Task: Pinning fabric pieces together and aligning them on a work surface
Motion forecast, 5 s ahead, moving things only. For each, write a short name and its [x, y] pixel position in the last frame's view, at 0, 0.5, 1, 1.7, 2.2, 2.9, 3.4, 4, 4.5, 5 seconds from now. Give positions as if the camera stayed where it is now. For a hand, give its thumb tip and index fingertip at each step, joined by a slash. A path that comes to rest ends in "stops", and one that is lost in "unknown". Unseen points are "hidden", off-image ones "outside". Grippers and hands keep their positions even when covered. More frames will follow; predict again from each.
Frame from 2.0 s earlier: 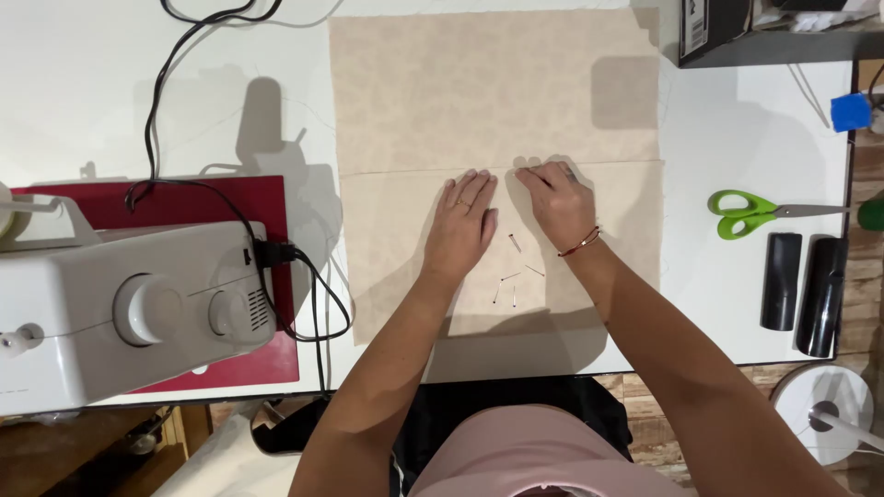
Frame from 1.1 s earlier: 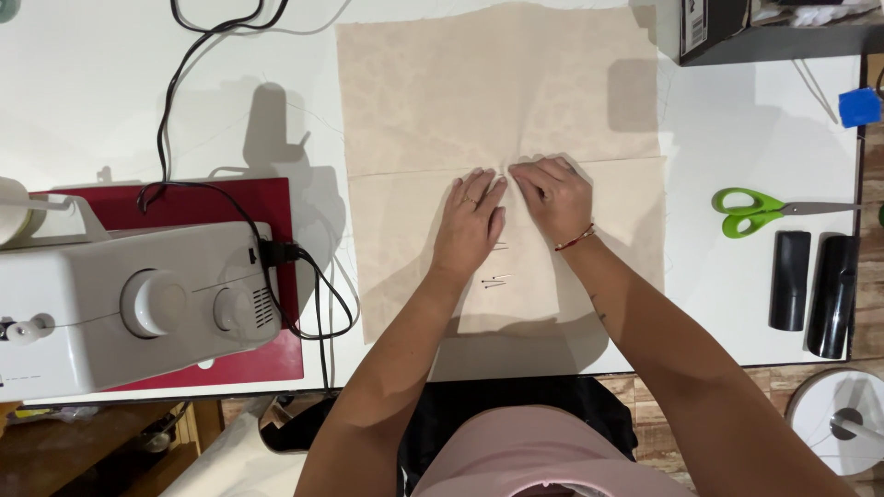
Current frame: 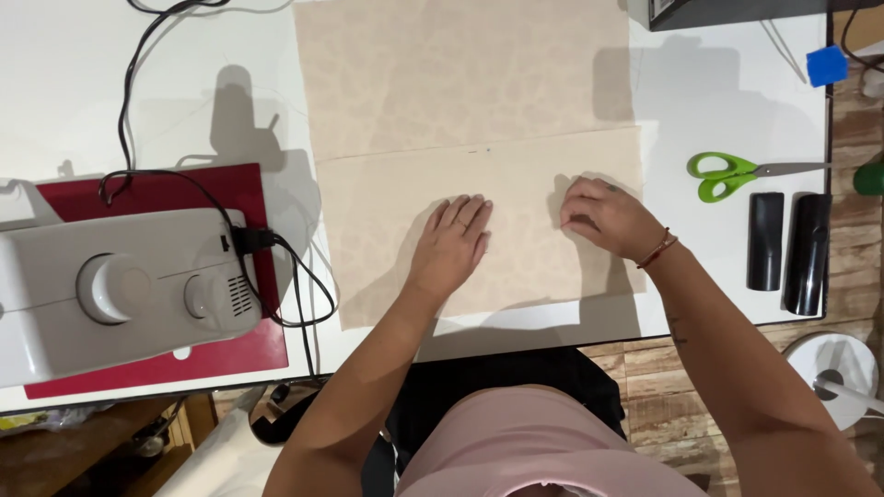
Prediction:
gray-headed sewing pin: [559, 226] [490, 196] [494, 196] [495, 198] [496, 197] [489, 197] [487, 196] [480, 201] hidden hidden
black-headed sewing pin: hidden hidden hidden hidden hidden hidden hidden hidden [468, 224] [405, 200]
left hand: [486, 236]/[490, 207] [487, 239]/[488, 207] [478, 239]/[480, 206] [472, 239]/[476, 207] [473, 241]/[476, 206] [485, 244]/[483, 207] [481, 239]/[476, 205] [467, 240]/[467, 208] [352, 195]/[339, 186] [345, 177]/[324, 181]
right hand: [565, 225]/[569, 221] [505, 192]/[495, 192] [512, 193]/[499, 198] [512, 195]/[502, 199] [514, 194]/[503, 199] [507, 197]/[497, 202] [498, 191]/[488, 195] [498, 215]/[490, 199] [479, 223]/[472, 216] [465, 219]/[468, 214]

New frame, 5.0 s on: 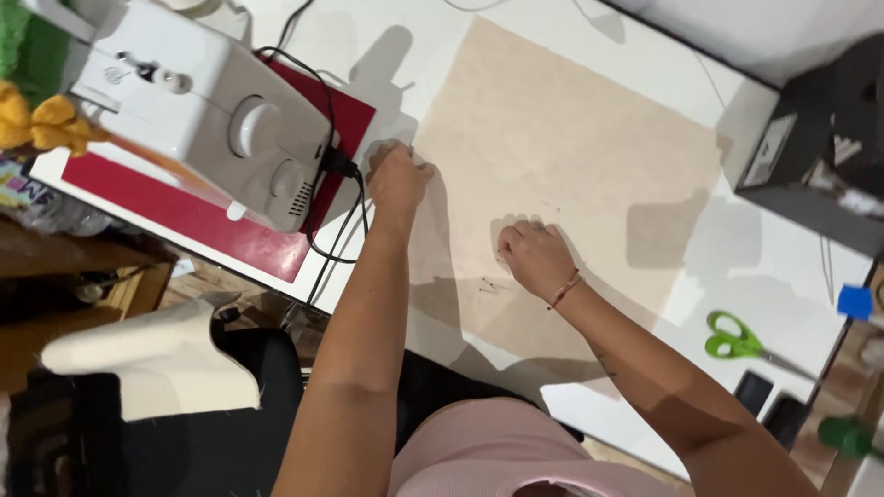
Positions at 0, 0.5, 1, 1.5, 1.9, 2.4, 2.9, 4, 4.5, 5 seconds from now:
black-headed sewing pin: [471, 209] [430, 156] [420, 152] [423, 156] [421, 158] [427, 152] [428, 154] hidden [466, 174] hidden
dark-headed sewing pin: hidden [499, 261] [499, 261] [499, 261] [499, 261] [499, 261] [499, 261] [498, 271] [598, 297] [678, 299]
left hand: [431, 164]/[411, 157] [415, 155]/[409, 153] [417, 158]/[414, 161] [413, 159]/[413, 162] [418, 169]/[419, 166] [421, 177]/[422, 171] [421, 182]/[423, 170] [495, 192]/[517, 163] [620, 289]/[634, 298] [644, 275]/[674, 279]
right hand: [505, 254]/[509, 252] [440, 158]/[440, 147] [433, 154]/[435, 153] [432, 158]/[435, 156] [430, 158]/[431, 156] [434, 155]/[433, 151] [440, 148]/[441, 168] [491, 274]/[497, 265] [592, 312]/[591, 304] [661, 301]/[669, 304]

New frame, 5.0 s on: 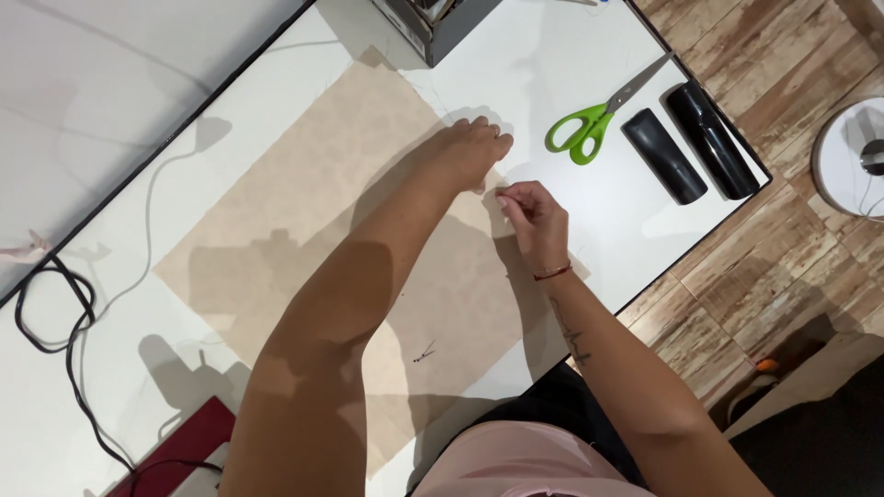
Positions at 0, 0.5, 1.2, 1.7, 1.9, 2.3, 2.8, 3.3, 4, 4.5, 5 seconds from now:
dark-headed sewing pin: [499, 192] [498, 195] [514, 198] [483, 210] [486, 209] [484, 211] [513, 192] [511, 187] [506, 191] [503, 195] [504, 199]
smaller beige fabric piece: [435, 318] [434, 317] [437, 315] [445, 306] stops
left hand: [474, 188]/[489, 162] [472, 194]/[484, 174] [497, 169]/[502, 167] [475, 208]/[505, 179] [481, 181]/[502, 165] [482, 175]/[503, 156] [486, 183]/[499, 171] [492, 179]/[502, 165] [492, 180]/[504, 167] [493, 182]/[505, 170] [485, 182]/[505, 172]
right hand: [499, 199]/[504, 193] [499, 203]/[503, 203] [516, 202]/[519, 206] [479, 233]/[483, 231] [485, 234]/[490, 231] [484, 238]/[489, 236] [509, 202]/[515, 200] [511, 197]/[516, 197] [508, 200]/[511, 200] stops

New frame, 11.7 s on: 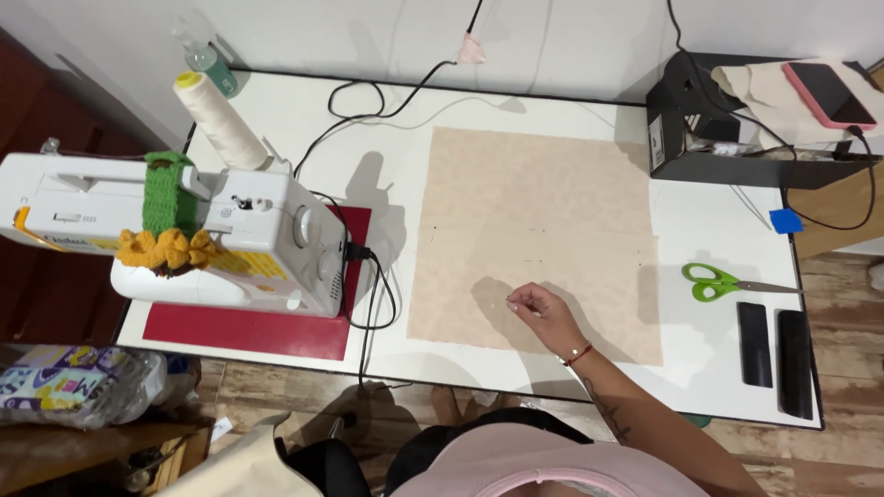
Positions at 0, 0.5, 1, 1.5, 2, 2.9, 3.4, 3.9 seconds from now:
dark-headed sewing pin: [506, 304] [506, 302] [468, 334] [451, 329] [454, 332] [455, 338] [454, 334] [446, 338]
right hand: [511, 307]/[511, 300] [510, 305]/[512, 299] [474, 330]/[477, 330] [456, 330]/[457, 333] [461, 331]/[459, 328] [462, 335]/[459, 332] [457, 331]/[457, 333] [452, 333]/[449, 327]

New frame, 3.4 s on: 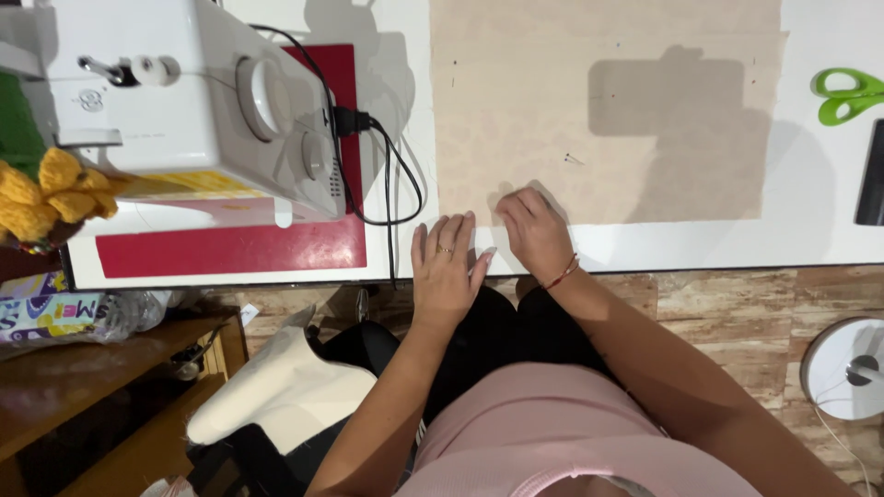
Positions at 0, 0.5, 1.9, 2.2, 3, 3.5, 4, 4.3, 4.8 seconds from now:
dark-headed sewing pin: [575, 157] [575, 157] [789, 196] [754, 197] [747, 205] [759, 203] [752, 203] [757, 203] [766, 201]
left hand: [492, 257]/[471, 216] [491, 261]/[478, 224] [613, 251]/[616, 227] [698, 254]/[713, 219] [707, 253]/[710, 212] [712, 255]/[729, 216] [713, 256]/[731, 219] [710, 256]/[728, 217] [705, 253]/[719, 211]
right hand: [501, 209]/[500, 212] [496, 214]/[493, 209] [788, 206]/[789, 194] [756, 200]/[756, 195] [757, 208]/[746, 208] [770, 208]/[751, 207] [761, 211]/[755, 212] [765, 209]/[755, 208] [775, 201]/[758, 203]

